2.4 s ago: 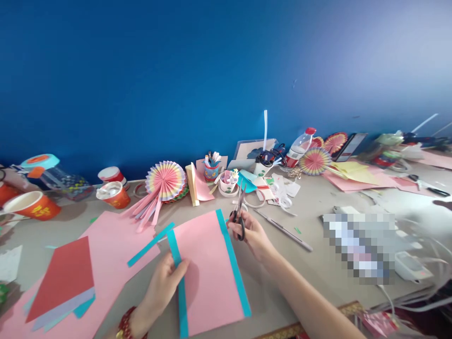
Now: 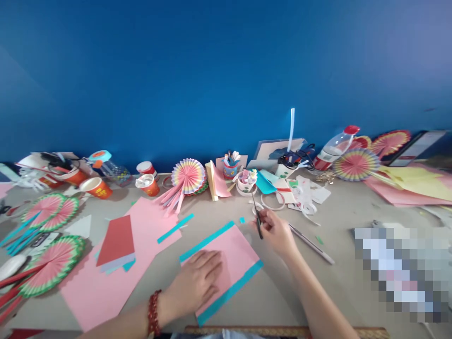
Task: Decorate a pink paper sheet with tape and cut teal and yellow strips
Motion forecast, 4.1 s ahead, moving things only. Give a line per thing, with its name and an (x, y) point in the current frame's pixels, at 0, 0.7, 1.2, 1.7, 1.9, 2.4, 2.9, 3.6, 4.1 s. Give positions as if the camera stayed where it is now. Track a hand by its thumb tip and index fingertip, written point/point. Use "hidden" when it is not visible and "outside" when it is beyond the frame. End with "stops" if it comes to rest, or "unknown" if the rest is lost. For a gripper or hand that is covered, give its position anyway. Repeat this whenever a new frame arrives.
pink paper sheet with teal borders: (222, 266) (225, 255) (222, 255) (224, 255) (224, 255) (224, 255) (224, 255) (223, 249) (224, 247)
black-handled scissors: (257, 217) (284, 252) hidden hidden hidden hidden hidden hidden hidden
left hand: (218, 286)/(225, 267) (210, 264)/(221, 261) (195, 250)/(199, 230) (198, 258)/(200, 231) (197, 257)/(200, 231) (197, 256)/(201, 226) (198, 255)/(200, 225) (194, 247)/(197, 224) (200, 272)/(209, 253)
right hand: (249, 221)/(257, 219) (287, 259)/(296, 259) (251, 251)/(243, 229) (252, 255)/(242, 229) (253, 256)/(242, 229) (252, 257)/(241, 226) (251, 259)/(242, 226) (234, 244)/(231, 218) (216, 205)/(215, 200)

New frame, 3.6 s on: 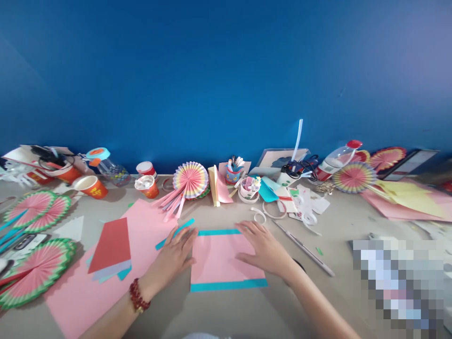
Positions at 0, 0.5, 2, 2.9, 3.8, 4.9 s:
pink paper sheet with teal borders: (225, 259) (227, 257) (221, 241) (220, 243) (222, 250) (222, 250)
folded yellow paper: (213, 186) (214, 186) (219, 180) (225, 196) (222, 244) (233, 301)
left hand: (196, 256)/(200, 231) (202, 283)/(212, 263) (206, 259)/(215, 241) (209, 256)/(213, 251) (218, 250)/(214, 252) (211, 308)/(212, 313)
right hand: (238, 255)/(234, 227) (219, 212)/(218, 206) (229, 202)/(224, 200) (240, 236)/(228, 216) (243, 278)/(228, 264) (255, 305)/(251, 310)

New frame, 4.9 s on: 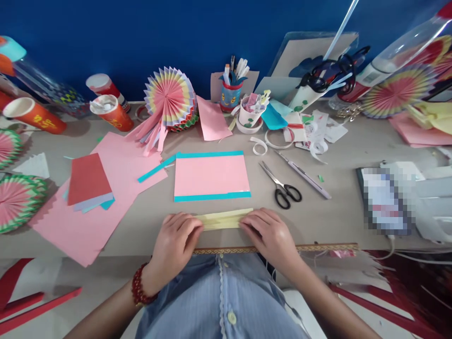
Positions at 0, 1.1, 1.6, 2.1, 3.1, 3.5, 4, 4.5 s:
left hand: (200, 226)/(202, 230) (191, 223)/(184, 226) (187, 223)/(182, 226) (180, 223)/(179, 219) (205, 223)/(210, 225) (201, 219)/(209, 219) (192, 220)/(202, 219) (191, 225)/(200, 224)
right hand: (245, 223)/(241, 226) (242, 222)/(247, 229) (249, 222)/(249, 226) (254, 224)/(247, 226) (225, 220)/(228, 198) (238, 216)/(228, 219) (243, 220)/(230, 218) (243, 223)/(235, 226)

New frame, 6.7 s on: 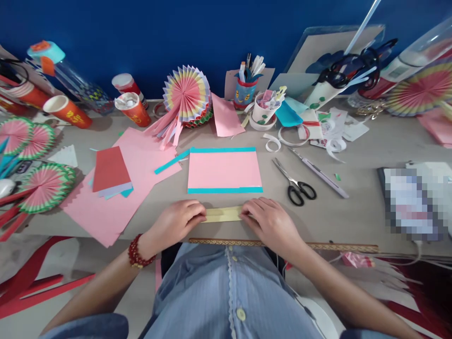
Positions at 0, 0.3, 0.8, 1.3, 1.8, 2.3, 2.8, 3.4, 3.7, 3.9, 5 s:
left hand: (206, 215)/(204, 220) (204, 216)/(202, 221) (205, 217)/(202, 222) (205, 218)/(202, 223) (205, 219)/(203, 223) (206, 220)/(208, 221) (204, 219)/(211, 220) (199, 221)/(220, 219) (205, 226)/(226, 221) (200, 229)/(219, 222) (221, 272)/(232, 232)
right hand: (243, 212)/(245, 218) (243, 213)/(247, 219) (244, 212)/(247, 218) (245, 212)/(247, 218) (247, 213)/(247, 218) (248, 214)/(248, 218) (259, 215)/(258, 219) (260, 215)/(248, 214) (244, 225)/(233, 219) (244, 225)/(232, 219) (273, 236)/(266, 216)

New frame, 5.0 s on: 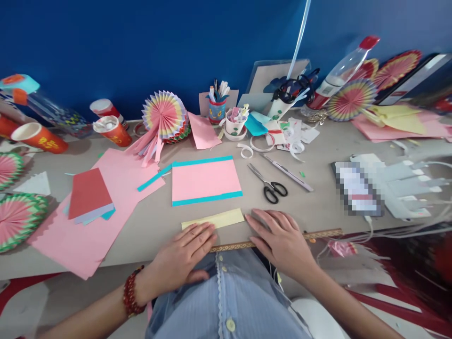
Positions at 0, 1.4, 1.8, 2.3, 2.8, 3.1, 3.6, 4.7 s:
folded yellow paper: (213, 221) (207, 206) (204, 199) (211, 197) (211, 197) (211, 197) (208, 205) (207, 221)
pale lilac utility knife: (291, 175) (291, 175) (291, 175) (291, 175) (286, 171) (297, 174) (221, 208) (228, 183)
left hand: (211, 280)/(219, 237) (183, 251)/(191, 215) (192, 238)/(199, 208) (188, 238)/(193, 210) (187, 237)/(192, 210) (187, 230)/(192, 209) (199, 209)/(202, 214) (200, 190)/(210, 173)
right hand: (256, 235)/(248, 217) (214, 177)/(210, 174) (216, 227)/(212, 203) (246, 209)/(242, 196) (290, 171)/(287, 169) (295, 176)/(292, 172) (227, 211)/(224, 211) (213, 197)/(215, 179)

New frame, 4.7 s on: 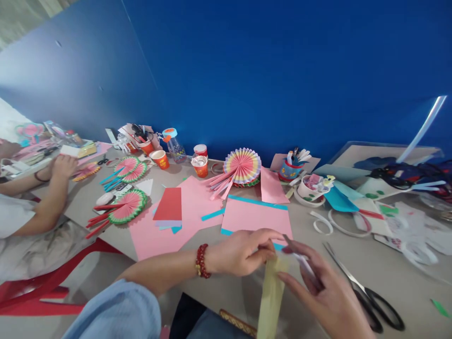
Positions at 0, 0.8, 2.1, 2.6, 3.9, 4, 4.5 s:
folded yellow paper: (272, 297) (261, 277) (256, 277) (254, 283) (250, 264) stops
pale lilac utility knife: (302, 260) (300, 275) (299, 295) (306, 293) stops
left hand: (273, 255)/(287, 241) (259, 271)/(264, 270) (247, 275)/(256, 262) (255, 276)/(261, 277) (252, 264)/(258, 267) stops
right hand: (283, 269)/(286, 247) (315, 290)/(299, 271) (307, 302)/(293, 277) (332, 312)/(311, 289) stops

